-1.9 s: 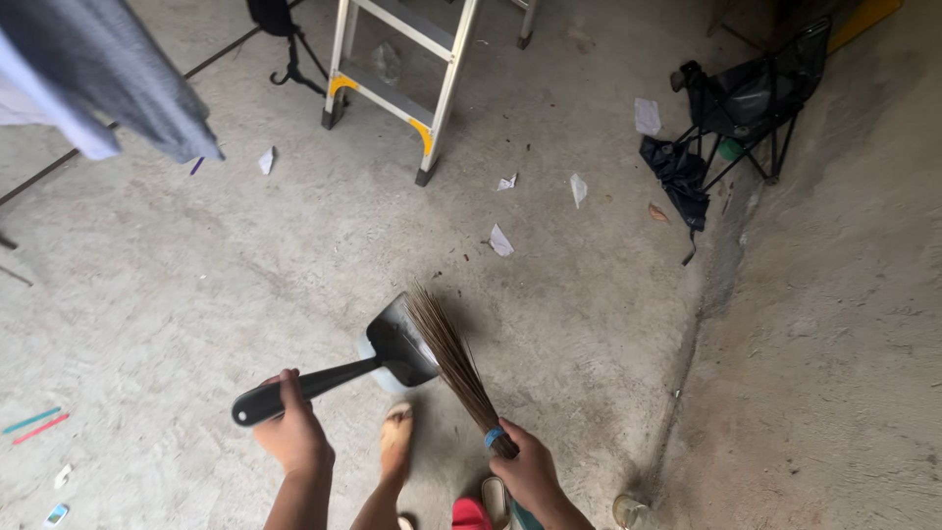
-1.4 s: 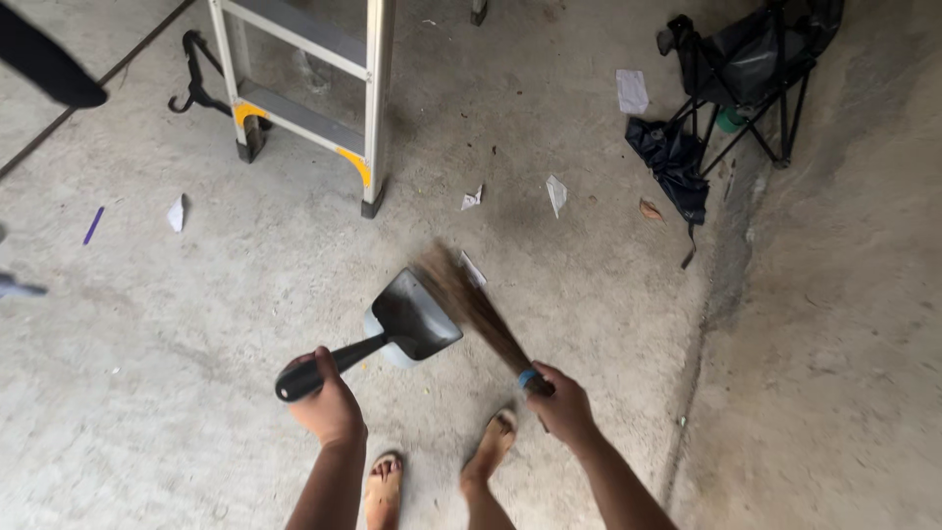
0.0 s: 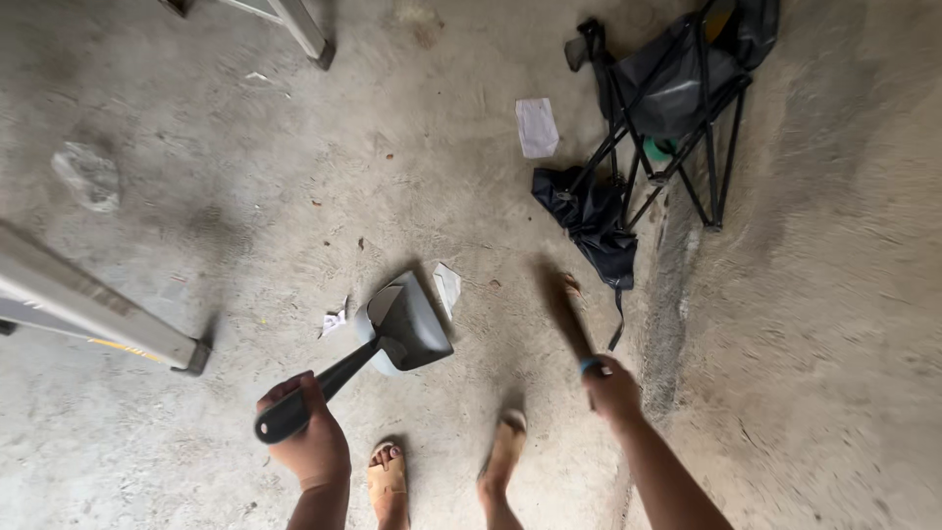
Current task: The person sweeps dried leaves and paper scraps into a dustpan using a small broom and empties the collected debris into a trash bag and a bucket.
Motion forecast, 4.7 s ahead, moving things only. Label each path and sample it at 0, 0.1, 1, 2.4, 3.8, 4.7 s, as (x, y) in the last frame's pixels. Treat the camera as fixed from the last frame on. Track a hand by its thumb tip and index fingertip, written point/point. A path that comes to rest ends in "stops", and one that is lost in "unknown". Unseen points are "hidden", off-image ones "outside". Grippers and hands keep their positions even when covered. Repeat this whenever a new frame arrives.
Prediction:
gray long-handled dustpan: (395, 330) (400, 323) (406, 295) (382, 263) (296, 423) (295, 428)
small stick broom with blue band: (568, 321) (596, 313) (468, 325) (462, 150) (409, 354) (423, 231)
lined paper piece: (536, 127) (536, 127) (536, 127) (387, 260) (327, 395) (337, 381)
left hand: (310, 378)/(299, 386) (331, 367)/(318, 372) (356, 327)/(348, 336) (335, 353)/(334, 373) (267, 484)/(261, 502) (278, 465)/(273, 486)
right hand: (584, 382)/(593, 357) (598, 362)/(604, 346) (514, 374)/(508, 357) (529, 175)/(521, 165) (482, 362)/(475, 339) (465, 259)/(459, 250)

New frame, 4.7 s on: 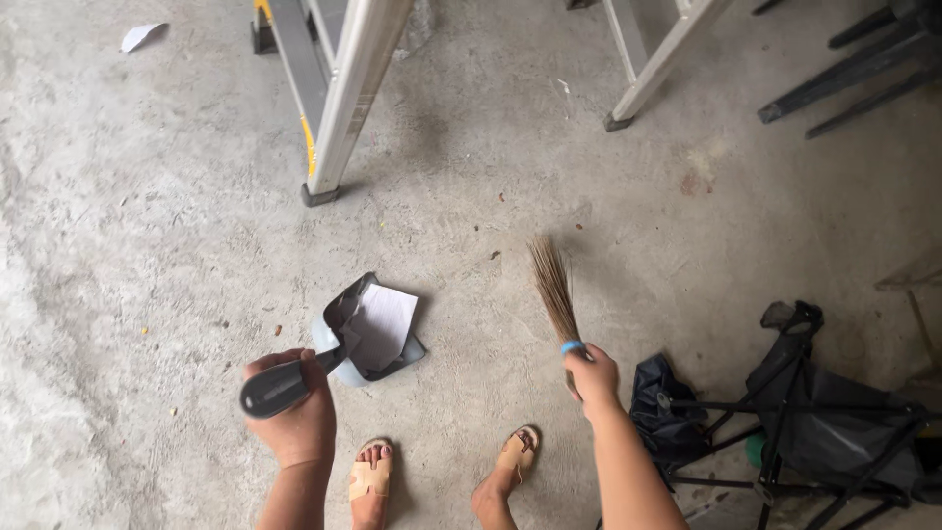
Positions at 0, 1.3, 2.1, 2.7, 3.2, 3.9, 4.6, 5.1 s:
gray long-handled dustpan: (350, 339) outside outside outside outside outside outside outside
small stick broom with blue band: (559, 306) (187, 180) (114, 65) outside outside outside outside outside
lined paper piece: (381, 324) outside outside outside outside hidden hidden hidden
folded white paper scrap: (141, 37) (141, 37) (130, 57) outside (26, 155) hidden hidden hidden
left hand: (312, 350)/(291, 359) outside outside outside outside outside unknown
right hand: (564, 360)/(565, 348) (283, 281)/(292, 233) (164, 104)/(178, 81) (7, 150)/(54, 113) outside outside outside outside

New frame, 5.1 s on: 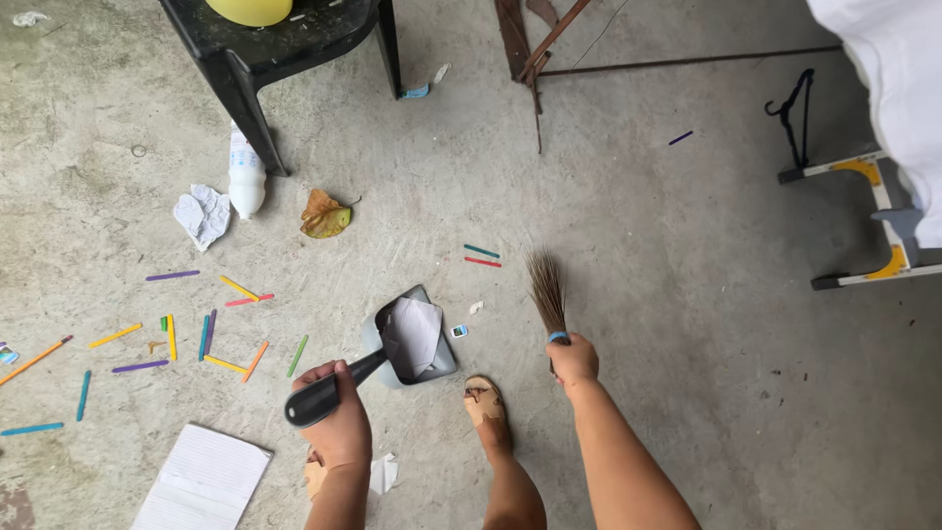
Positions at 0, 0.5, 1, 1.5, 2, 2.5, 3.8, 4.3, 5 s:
gray long-handled dustpan: (395, 347) (363, 357) (340, 347) (279, 332) (296, 344) (275, 402) (162, 470) (153, 466) (204, 454)
small stick broom with blue band: (551, 302) (486, 383) (425, 374) (318, 230) (433, 399) (373, 455) (326, 303) (340, 420) (365, 357)
lined paper piece: (414, 333) (373, 345) (352, 340) (299, 322) (321, 334) (299, 395) (191, 455) (184, 449) (232, 436)
large yellow-brown leaf: (325, 215) (325, 215) (325, 215) (306, 225) (348, 237) (348, 237) (265, 286) (228, 303) (302, 370)
left hand: (342, 366)/(332, 374) (321, 368)/(310, 372) (283, 372)/(269, 376) (234, 375)/(219, 380) (206, 378)/(183, 386) (235, 428)/(217, 427) (156, 512)/(126, 513) (147, 499)/(113, 506) (171, 479)/(134, 500)
right hand: (551, 348)/(553, 350) (531, 478)/(544, 448) (460, 444)/(476, 411) (357, 292)/(353, 266) (460, 488)/(478, 441) outside/(411, 524) (347, 386)/(355, 341) (376, 502)/(388, 448) (429, 409)/(408, 374)

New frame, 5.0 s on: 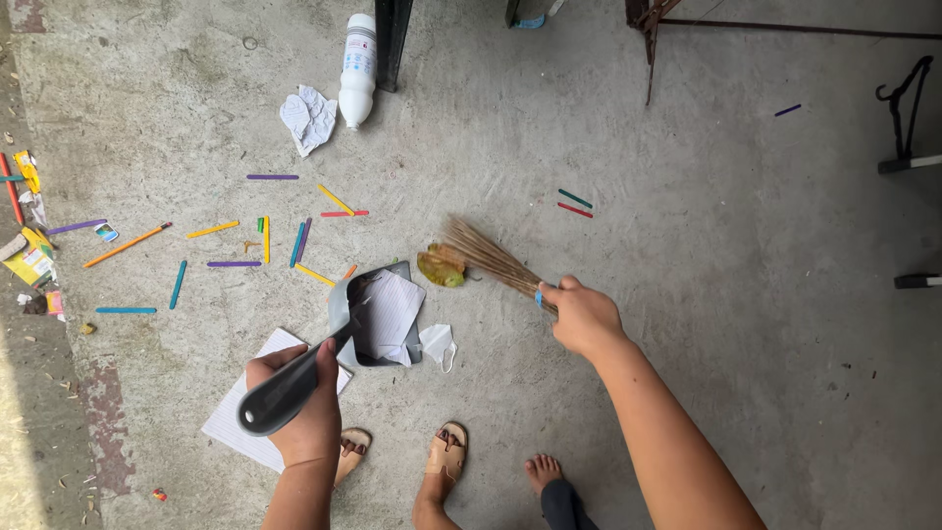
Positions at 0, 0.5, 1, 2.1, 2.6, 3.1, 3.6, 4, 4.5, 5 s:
gray long-handled dustpan: (362, 324) (374, 362) (339, 382) (263, 381) (272, 392) (263, 412) (250, 425) (236, 424) (224, 422) (181, 422)
small stick broom with blue band: (500, 264) (557, 377) (461, 414) (475, 325) (516, 386) (424, 375) (378, 317) (433, 281) (377, 324) (332, 335)
lined paper piece: (389, 311) (394, 342) (358, 359) (282, 354) (274, 380) (280, 389) (266, 405) (253, 406) (224, 418) (191, 399)
large yellow-brown leaf: (442, 265) (407, 282) (407, 282) (407, 282) (374, 299) (313, 279) (298, 283) (325, 243) (258, 266) (219, 348)
white face mask: (437, 344) (437, 344) (437, 344) (437, 344) (437, 344) (414, 302) (383, 246) (303, 315) (231, 332) (199, 296)
pink craft stick: (344, 213) (344, 213) (344, 213) (344, 213) (344, 213) (344, 213) (326, 222) (291, 230) stops
left hand: (333, 342)/(295, 357) (383, 443)/(345, 452) (356, 456)/(316, 469) (280, 408)/(234, 432) (284, 425)/(239, 444) (261, 466)/(215, 490) (243, 439)/(204, 475) (240, 428)/(205, 461) (184, 448)/(165, 482) (182, 436)/(161, 459)
right hand: (567, 322)/(542, 287) (571, 445)/(576, 430) (513, 523)/(527, 489) (504, 408)/(521, 375) (545, 485)/(562, 451) (493, 479)/(504, 446) (433, 386)/(436, 341) (501, 340)/(507, 305) (465, 379)/(461, 336) (406, 386)/(407, 345)

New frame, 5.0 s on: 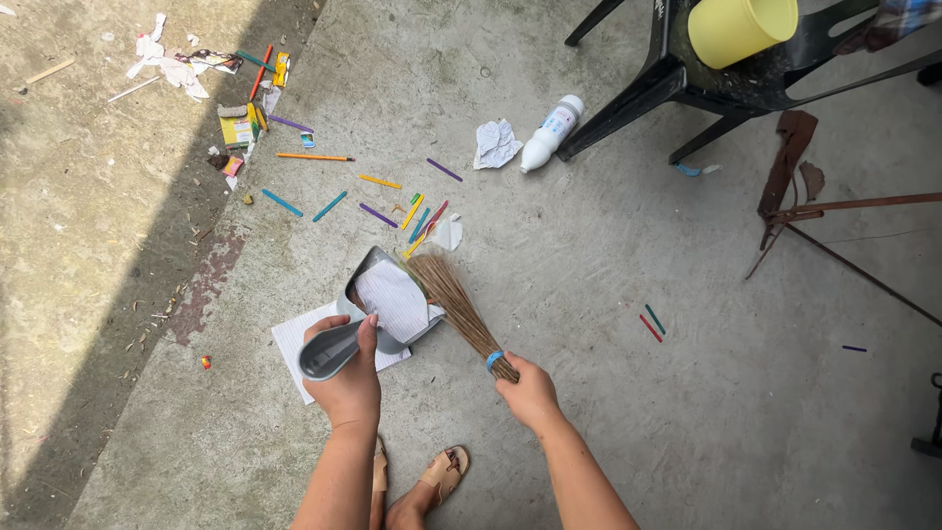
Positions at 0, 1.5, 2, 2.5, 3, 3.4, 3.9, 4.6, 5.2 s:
gray long-handled dustpan: (377, 309) (356, 203) (335, 218) (278, 261) (228, 263) (211, 267) (210, 266) (205, 263) (199, 265)
small stick broom with blue band: (462, 312) (529, 182) (466, 237) (416, 304) (476, 214) (338, 282) (383, 252) (400, 215) (406, 275)
large yellow-brown leaf: (427, 274) (358, 157) (338, 172) (287, 217) (227, 217) (200, 228) (180, 216) (210, 191) (210, 191)
crumpled white paper: (496, 143) (376, 263) (378, 262) (336, 298) (307, 282) (301, 293) (308, 281) (297, 274) (274, 274)
white face mask: (446, 231) hidden hidden (360, 248) (293, 209) (261, 211) (218, 213) hidden hidden
orange craft stick: (454, 278) (454, 278) (454, 278) hidden hidden hidden hidden hidden (310, 266)
pink craft stick: (436, 216) (436, 216) (391, 177) (385, 185) (385, 185) (268, 207) (189, 203) stops
blue craft stick: (283, 203) (283, 203) (283, 203) (283, 203) (283, 203) (283, 203) (453, 169) hidden hidden
left hand: (376, 320)/(345, 328) (337, 226)/(315, 233) (306, 257)/(287, 261) (252, 287)/(233, 295) (187, 311)/(163, 331) (199, 277)/(174, 293) (213, 267)/(187, 285) (193, 276)/(172, 296) (199, 284)/(176, 305)
right hand: (503, 385)/(511, 354) (554, 238)/(559, 218) (530, 310)/(534, 280) (428, 366)/(425, 357) (504, 272)/(506, 255) (413, 323)/(409, 299) (416, 308)/(422, 277) (428, 265)/(430, 255) (453, 328)/(463, 301)

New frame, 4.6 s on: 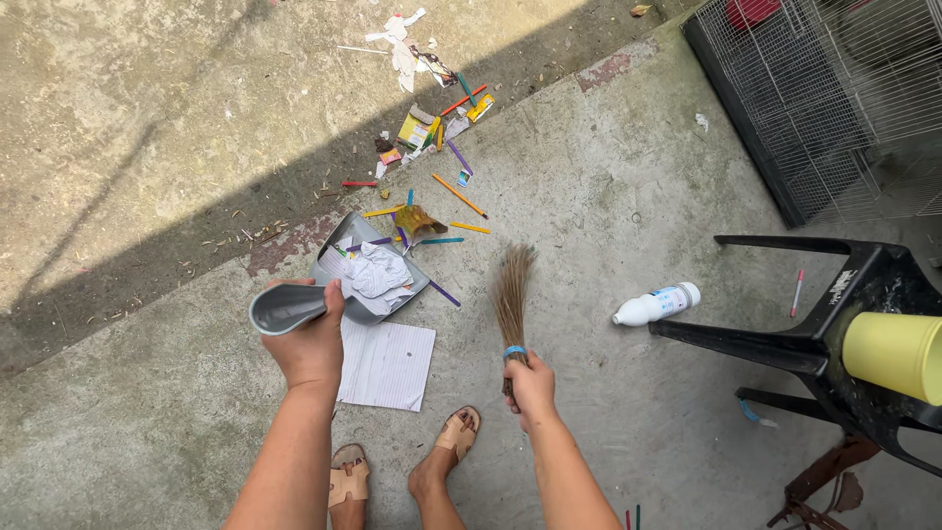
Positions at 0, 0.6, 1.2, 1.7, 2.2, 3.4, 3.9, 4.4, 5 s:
gray long-handled dustpan: (356, 275) (350, 275) (285, 298) (258, 290) (258, 290) (257, 295) (256, 304) (236, 310) (55, 294)
small stick broom with blue band: (511, 309) (482, 364) (406, 365) (376, 298) (415, 247) (400, 265) (401, 253) (320, 315) (203, 254)
large yellow-brown leaf: (418, 222) (418, 222) (418, 222) (303, 242) (283, 241) (305, 208) (288, 261) (233, 293) (74, 227)
crumpled white paper: (378, 274) (359, 262) (309, 283) (282, 282) (265, 288) (274, 295) (266, 305) (268, 319) (93, 291)
orange craft stick: hidden (395, 277) (345, 319) hidden hidden hidden hidden hidden hidden
left hand: (340, 282)/(312, 287) (340, 291)/(311, 297) (235, 305)/(203, 312) (245, 303)/(216, 307) (258, 299)/(215, 302) (257, 302)/(207, 302) (257, 309)/(215, 309) (247, 318)/(197, 320) outside
right hand: (507, 371)/(511, 358) (497, 448)/(514, 420) (441, 460)/(453, 426) (417, 373)/(427, 335) (442, 307)/(459, 275) (442, 326)/(450, 289) (449, 311)/(455, 268) (370, 381)/(372, 335) (331, 337)/(329, 275)

